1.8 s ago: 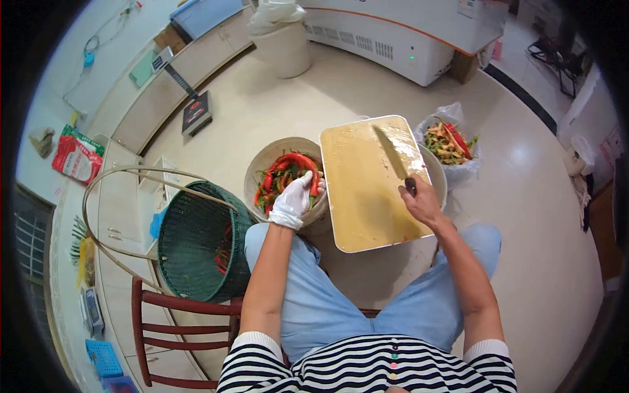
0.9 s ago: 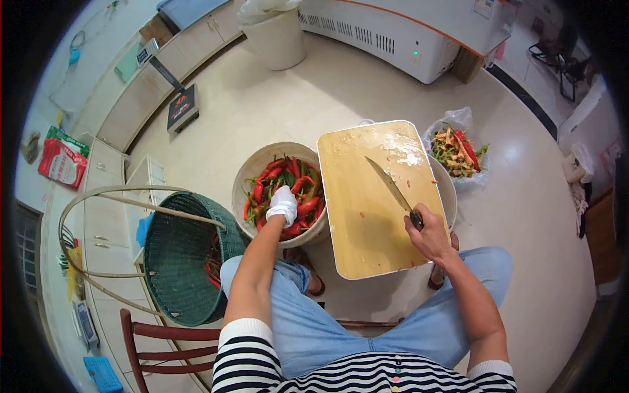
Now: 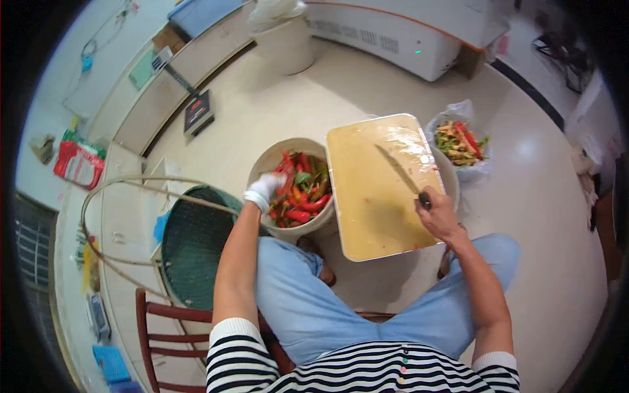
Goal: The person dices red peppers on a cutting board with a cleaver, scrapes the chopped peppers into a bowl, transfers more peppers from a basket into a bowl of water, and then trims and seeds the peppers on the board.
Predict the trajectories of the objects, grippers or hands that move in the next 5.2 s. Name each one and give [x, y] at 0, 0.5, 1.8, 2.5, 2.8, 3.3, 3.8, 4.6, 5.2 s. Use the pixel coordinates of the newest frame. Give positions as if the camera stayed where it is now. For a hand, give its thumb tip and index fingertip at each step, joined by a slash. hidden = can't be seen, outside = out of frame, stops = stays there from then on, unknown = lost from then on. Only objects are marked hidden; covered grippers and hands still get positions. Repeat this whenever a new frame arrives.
steel cleaver with dark handle: [403, 175] [408, 182] [382, 181] [380, 182] [383, 179] [382, 179] [393, 176] [412, 178] [401, 185]
long curved red pepper: [284, 183] [284, 169] [281, 149] [280, 158] [281, 160] [289, 171] [292, 170] [296, 168] [357, 188]
left hand: [283, 178]/[282, 183] [286, 166]/[290, 177] [280, 154]/[292, 151] [278, 152]/[290, 151] [284, 165]/[291, 156] [297, 181]/[300, 184] [302, 203]/[298, 202] [296, 177]/[298, 183] [354, 185]/[362, 199]
right hand: [417, 202]/[423, 200] [422, 209]/[426, 206] [402, 204]/[407, 203] [400, 204]/[405, 202] [402, 202]/[408, 202] [402, 203]/[407, 201] [413, 199]/[416, 192] [423, 205]/[427, 201] [412, 215]/[416, 211]

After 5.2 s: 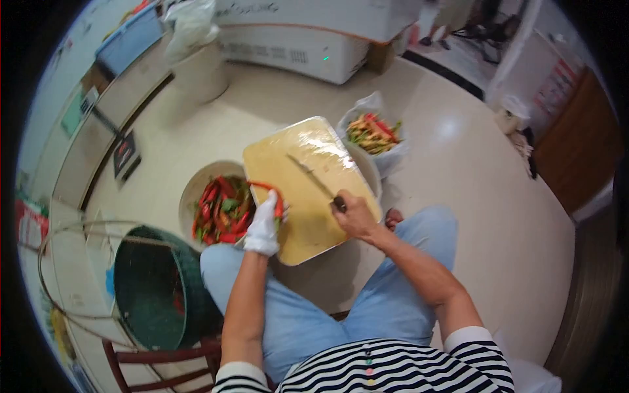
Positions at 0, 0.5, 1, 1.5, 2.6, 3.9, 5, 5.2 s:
steel cleaver with dark handle: [316, 181] [280, 211] [302, 185] [352, 154] [418, 188] [289, 223] [305, 209] [310, 203]
long curved red pepper: [276, 195] [276, 181] [273, 189] [279, 221] [277, 218] [287, 185] [295, 192] [299, 196]
left hand: [272, 192]/[283, 204] [271, 178]/[281, 194] [268, 184]/[278, 198] [276, 213]/[281, 220] [273, 211]/[276, 219] [282, 184]/[292, 194] [288, 202]/[294, 200] [290, 209]/[298, 208]
right hand: [333, 207]/[337, 202] [313, 225]/[315, 217] [325, 206]/[331, 201] [369, 177]/[368, 184] [430, 192]/[443, 208] [325, 227]/[330, 224] [336, 217]/[340, 214] [338, 212]/[343, 209]

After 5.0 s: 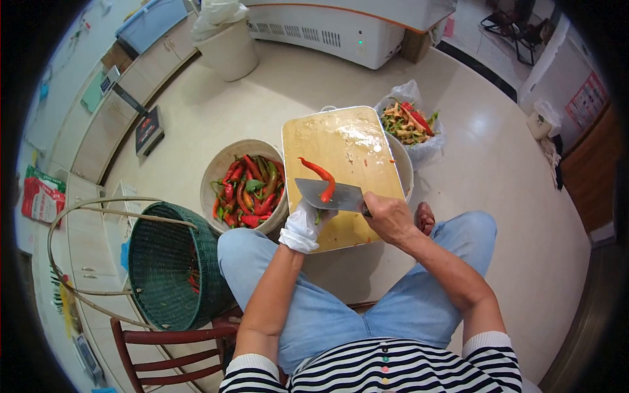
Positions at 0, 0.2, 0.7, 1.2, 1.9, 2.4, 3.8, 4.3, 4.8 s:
steel cleaver with dark handle: [336, 196] [342, 191] [338, 191] [353, 190] [355, 188] [359, 178] [335, 197] [342, 195] [353, 194]
long curved red pepper: [327, 178] [332, 183] [332, 190] [326, 188] [292, 185] [325, 187] [327, 183] [328, 200] [333, 198]
left hand: [319, 188]/[326, 187] [321, 196]/[330, 196] [317, 192]/[328, 193] [321, 188]/[334, 192] [284, 183]/[301, 191] [321, 182]/[328, 182] [318, 177]/[323, 183] [326, 190]/[332, 192] [343, 205]/[338, 210]
right hand: [368, 208]/[373, 206] [370, 204]/[377, 200] [363, 208]/[372, 202] [363, 205]/[371, 213] [362, 202]/[370, 209] [366, 203]/[373, 207] [362, 214]/[371, 209] [361, 214]/[371, 211] [361, 211]/[369, 220]

